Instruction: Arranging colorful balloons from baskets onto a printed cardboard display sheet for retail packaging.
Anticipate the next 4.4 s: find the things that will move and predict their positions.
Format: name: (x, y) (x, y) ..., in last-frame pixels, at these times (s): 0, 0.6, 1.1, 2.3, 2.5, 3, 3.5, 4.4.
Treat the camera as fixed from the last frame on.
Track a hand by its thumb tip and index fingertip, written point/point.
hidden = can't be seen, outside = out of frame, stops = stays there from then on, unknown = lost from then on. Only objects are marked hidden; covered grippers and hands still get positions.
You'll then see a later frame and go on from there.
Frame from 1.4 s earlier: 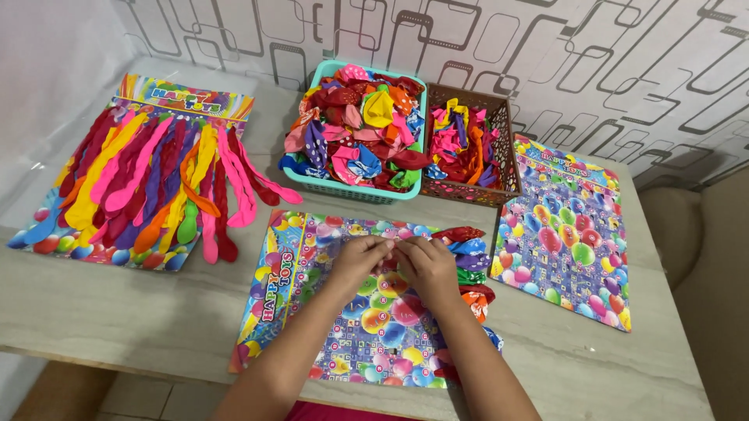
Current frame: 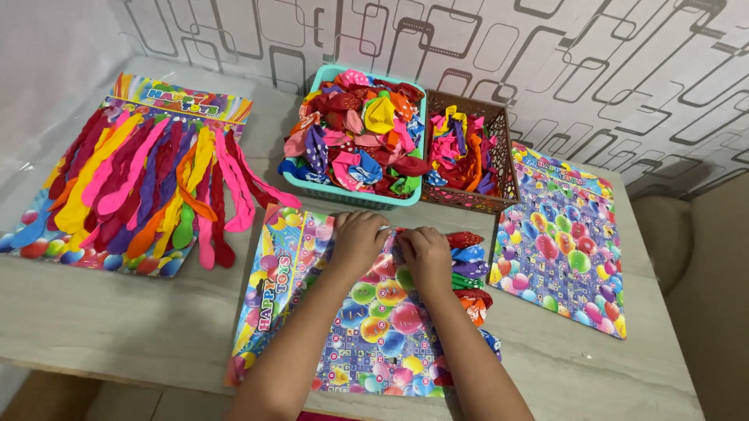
pink balloon: (394, 242) (393, 248) (416, 253) (423, 270) (423, 270) (417, 244) (441, 234) (426, 234)
blue balloon with white print: (366, 168) (366, 168) (366, 168) (427, 237) (412, 241) (375, 218) (404, 251) (397, 232)
left hand: (388, 232)/(387, 225) (388, 232)/(388, 226) (383, 225)/(388, 217) (419, 248)/(429, 238) (416, 239)/(410, 202) (386, 217)/(385, 205) (410, 261)/(418, 243) (405, 242)/(405, 223)
right hand: (400, 239)/(402, 238) (397, 245)/(398, 242) (436, 240)/(432, 234) (433, 231)/(430, 230) (424, 239)/(422, 235) (435, 257)/(428, 240) (409, 258)/(412, 229) (416, 251)/(412, 246)

